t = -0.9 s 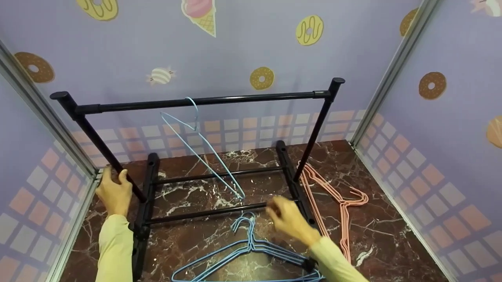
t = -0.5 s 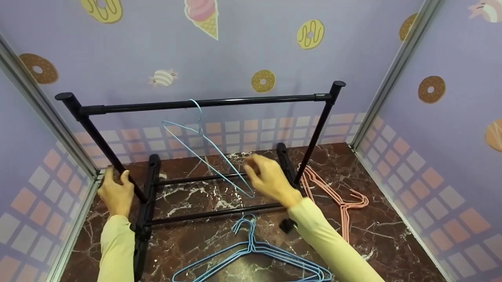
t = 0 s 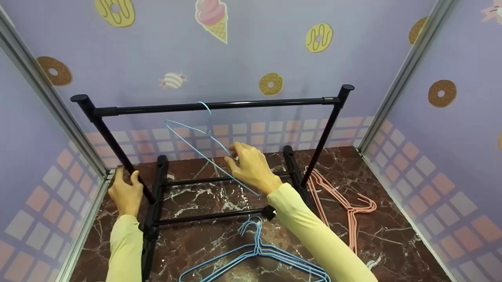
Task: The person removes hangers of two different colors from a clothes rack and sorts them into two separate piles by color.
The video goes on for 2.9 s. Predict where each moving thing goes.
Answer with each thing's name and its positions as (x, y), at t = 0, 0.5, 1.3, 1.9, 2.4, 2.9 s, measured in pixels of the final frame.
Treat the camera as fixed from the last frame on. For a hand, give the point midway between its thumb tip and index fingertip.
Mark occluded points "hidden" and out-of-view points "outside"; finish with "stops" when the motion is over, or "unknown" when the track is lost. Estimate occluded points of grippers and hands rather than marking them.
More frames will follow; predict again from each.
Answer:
light blue wire hanger: (213, 150) (210, 151) (239, 164) (267, 218) (260, 249) (257, 262)
right hand: (226, 152) (229, 151) (263, 162) (292, 210) (285, 237) (282, 253)

